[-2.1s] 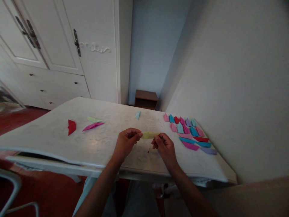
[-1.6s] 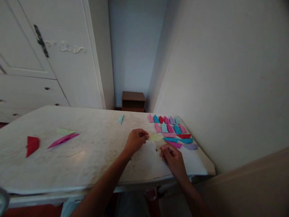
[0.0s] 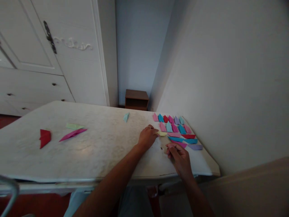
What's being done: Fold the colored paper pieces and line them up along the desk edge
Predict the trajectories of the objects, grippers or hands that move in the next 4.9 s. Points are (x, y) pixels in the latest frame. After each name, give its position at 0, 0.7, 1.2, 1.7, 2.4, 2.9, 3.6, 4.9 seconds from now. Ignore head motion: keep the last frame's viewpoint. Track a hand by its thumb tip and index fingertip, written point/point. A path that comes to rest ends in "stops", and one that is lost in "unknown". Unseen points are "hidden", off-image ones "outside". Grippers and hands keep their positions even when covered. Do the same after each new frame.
light blue paper boat: (126, 116) (126, 116) (124, 123) (119, 133) (133, 140) (137, 142) (137, 144) (162, 145)
left hand: (158, 135)/(159, 131) (97, 142)/(102, 142) (87, 140)/(94, 140) (98, 143)/(102, 142) (132, 145)/(133, 146) (132, 145)/(133, 145) (130, 145)/(130, 143) (158, 154)/(162, 151)
right hand: (169, 145)/(167, 148) (127, 133)/(128, 132) (123, 123)/(119, 122) (119, 136)/(111, 131) (133, 145)/(137, 136) (135, 146)/(140, 136) (141, 144)/(141, 146) (165, 144)/(166, 153)

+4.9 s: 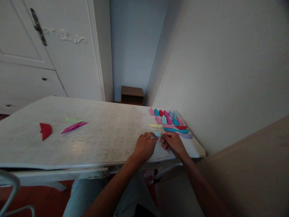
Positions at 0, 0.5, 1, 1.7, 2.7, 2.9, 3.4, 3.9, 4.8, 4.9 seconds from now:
red paper boat: (46, 131) (46, 131) (46, 131) (46, 131) (49, 128) (53, 129) (56, 126) (94, 130) (136, 132) (136, 133)
left hand: (155, 141)/(158, 139) (159, 139)/(159, 138) (159, 139)/(159, 138) (128, 138)/(132, 136) (40, 136)/(40, 129) (43, 138)/(41, 131) (47, 138)/(49, 135) (81, 140)/(86, 142) (134, 133)/(132, 133) (133, 132)/(131, 132)
right hand: (160, 133)/(162, 140) (162, 139)/(158, 134) (162, 139)/(158, 135) (163, 140)/(161, 136) (150, 148)/(151, 143) (150, 148)/(150, 143) (150, 149)/(150, 144) (150, 146)/(149, 143) (139, 133)/(137, 137) (139, 133)/(137, 138)

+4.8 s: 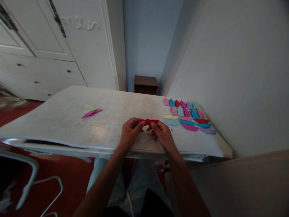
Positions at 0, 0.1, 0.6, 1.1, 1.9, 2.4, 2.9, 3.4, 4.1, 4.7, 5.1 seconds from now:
red paper boat: (148, 122) (148, 122) (148, 123) (152, 123) (167, 130) (205, 138) (208, 136) (213, 139) stops
left hand: (146, 122)/(144, 122) (145, 122)/(143, 121) (145, 122)/(143, 122) (148, 125)/(146, 124) (163, 129)/(162, 129) (199, 133)/(200, 135) (207, 132)/(205, 128) (208, 139)/(204, 143) (189, 132)/(187, 133) (130, 129)/(133, 130) (124, 128)/(126, 131)
right hand: (151, 123)/(149, 127) (151, 123)/(149, 128) (152, 124)/(150, 129) (156, 124)/(155, 129) (180, 133)/(175, 136) (199, 145)/(193, 141) (202, 146)/(198, 141) (205, 149)/(200, 148) (200, 147)/(197, 144) (134, 125)/(131, 123) (94, 123)/(86, 122)

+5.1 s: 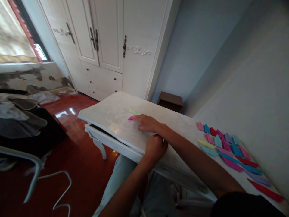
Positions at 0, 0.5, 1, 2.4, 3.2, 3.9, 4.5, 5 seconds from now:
magenta paper boat: (133, 118) (132, 118) (135, 122) (170, 132) (170, 134) (193, 145) (245, 176) (238, 172)
left hand: (164, 139)/(163, 142) (162, 138)/(163, 141) (163, 139)/(163, 142) (170, 134)/(169, 134) (170, 133)/(167, 136) (191, 145)/(186, 149) (231, 168)/(226, 170) (232, 168)/(224, 166)
right hand: (139, 126)/(133, 123) (138, 122)/(130, 116) (140, 123)/(135, 123) (175, 137)/(173, 136) (175, 137)/(173, 137) (203, 147)/(199, 146) (259, 182)/(255, 174) (238, 181)/(232, 171)

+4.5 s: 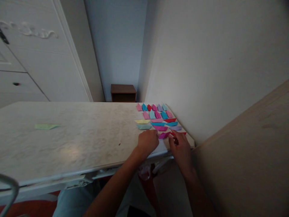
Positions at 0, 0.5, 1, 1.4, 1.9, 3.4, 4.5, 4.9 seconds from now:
light green paper boat: (46, 127) (46, 127) (46, 127) (46, 127) (43, 131) (107, 133) (111, 140) (143, 141)
left hand: (156, 135)/(156, 138) (155, 136)/(153, 136) (109, 137)/(110, 141) (73, 135)/(79, 140) (37, 131)/(33, 127) (93, 137)/(94, 141) (98, 140)/(99, 137) (134, 142)/(134, 145)
right hand: (170, 136)/(169, 130) (161, 142)/(157, 137) (156, 142)/(153, 137) (100, 145)/(104, 148) (94, 147)/(103, 152) (107, 134)/(110, 140) (112, 142)/(115, 145) (146, 141)/(148, 137)

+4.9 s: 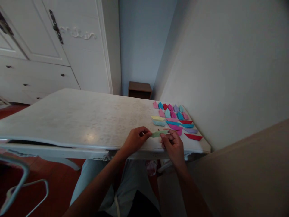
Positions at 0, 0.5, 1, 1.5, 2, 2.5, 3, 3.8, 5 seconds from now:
light green paper boat: (158, 134) (159, 130) (162, 130) (163, 130) (162, 129) (159, 130) stops
left hand: (151, 133)/(150, 135) (151, 125)/(152, 128) (159, 135)/(160, 133) (160, 132)/(161, 133) (157, 129)/(159, 129) (124, 123)/(125, 124) (111, 119)/(112, 120) (109, 118)/(111, 119) (113, 118)/(114, 122)
right hand: (162, 134)/(164, 131) (175, 137)/(174, 131) (171, 140)/(170, 133) (170, 139)/(173, 132) (167, 140)/(170, 131) (126, 131)/(124, 133) (112, 127)/(115, 134) (112, 128)/(114, 134) (164, 141)/(161, 139)

